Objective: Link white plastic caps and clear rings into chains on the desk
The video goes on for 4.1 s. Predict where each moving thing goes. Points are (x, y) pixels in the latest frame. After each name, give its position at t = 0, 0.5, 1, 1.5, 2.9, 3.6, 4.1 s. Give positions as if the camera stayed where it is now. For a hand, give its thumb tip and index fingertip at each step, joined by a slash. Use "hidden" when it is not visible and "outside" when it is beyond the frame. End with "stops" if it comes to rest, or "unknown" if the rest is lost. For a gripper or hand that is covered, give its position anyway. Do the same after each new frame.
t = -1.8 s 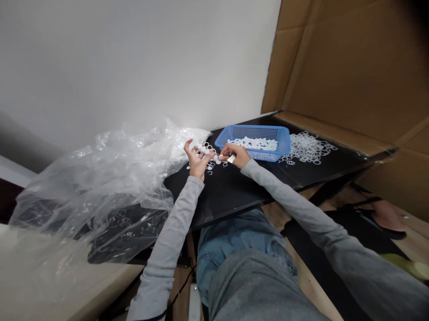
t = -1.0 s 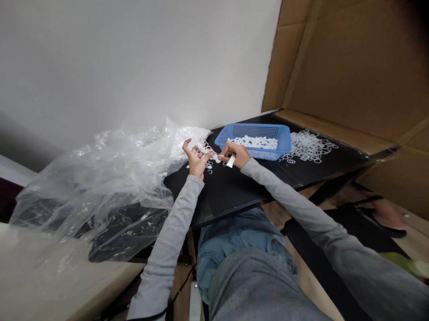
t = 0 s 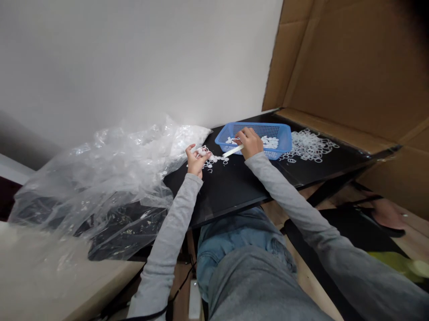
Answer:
white flat-handled craft knife: (233, 152) (225, 167) (233, 156) (255, 141) (246, 152) (247, 156) (254, 147)
cluster of white plastic caps and rings: (202, 151) (205, 151) (213, 150) (212, 151) (217, 156) stops
left hand: (210, 154)/(195, 146) (211, 152)/(193, 140) (222, 151)/(220, 148) (219, 148)/(216, 148) (227, 154)/(224, 154) stops
right hand: (233, 137)/(234, 140) (216, 155)/(218, 155) (220, 149)/(221, 154) (254, 123)/(232, 141) (224, 147)/(229, 150) (222, 151)/(230, 149) (227, 147)/(234, 143)

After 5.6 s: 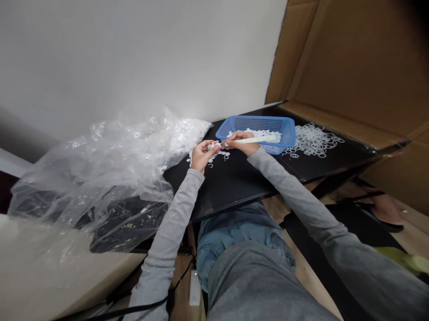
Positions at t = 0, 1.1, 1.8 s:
white flat-handled craft knife: (248, 140) (260, 141) (250, 148)
right hand: (225, 143)/(229, 143) (241, 122)/(237, 128) (228, 139)/(238, 136)

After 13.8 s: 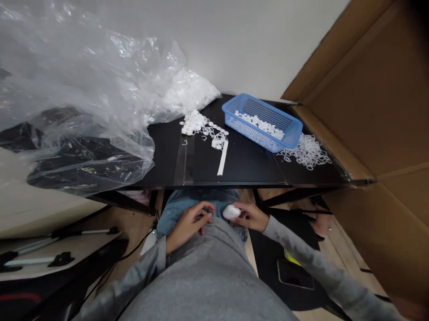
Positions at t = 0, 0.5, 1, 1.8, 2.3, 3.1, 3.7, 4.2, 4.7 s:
white earbud case: (231, 212) (209, 204) (207, 206) (208, 203) (211, 202) (214, 202) stops
left hand: (214, 215)/(216, 211) (209, 203)/(212, 196) (206, 204)/(204, 200) (204, 203)/(206, 199) (207, 204)/(208, 200) (204, 201)/(205, 197) (211, 205)/(213, 200) (212, 207)/(212, 202) (213, 214)/(217, 206)
right hand: (230, 221)/(227, 213) (210, 206)/(207, 201) (209, 208)/(208, 203) (209, 207)/(207, 196) (211, 206)/(211, 201) (213, 206)/(211, 204) (213, 205)/(212, 204) (215, 207)/(212, 203) (217, 206)/(216, 203)

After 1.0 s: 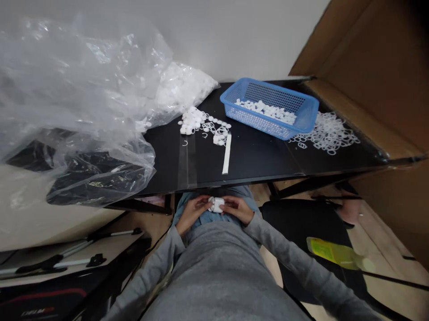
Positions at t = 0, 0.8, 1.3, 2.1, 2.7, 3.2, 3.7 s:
white earbud case: (217, 205) (217, 202) (220, 201) (224, 200) stops
left hand: (215, 203)/(213, 199) (213, 202)/(214, 199) (216, 204)/(217, 200) (213, 201)/(213, 197) (220, 205)/(222, 199) (222, 207)/(221, 201) (223, 214)/(226, 205)
right hand: (219, 208)/(217, 202) (218, 207)/(216, 195) (221, 206)/(220, 200) (223, 205)/(220, 203) (222, 204)/(221, 203) (225, 206)/(222, 202) (227, 205)/(225, 202)

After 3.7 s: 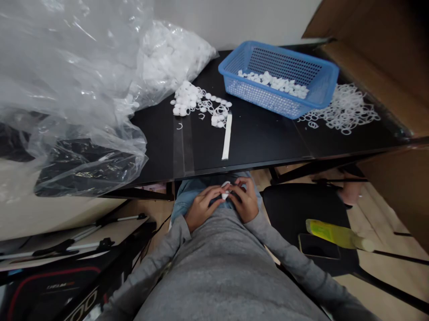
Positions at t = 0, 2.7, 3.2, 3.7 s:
left hand: (223, 201)/(226, 193) (210, 186)/(214, 181) (211, 186)/(215, 181) (211, 190)/(214, 186)

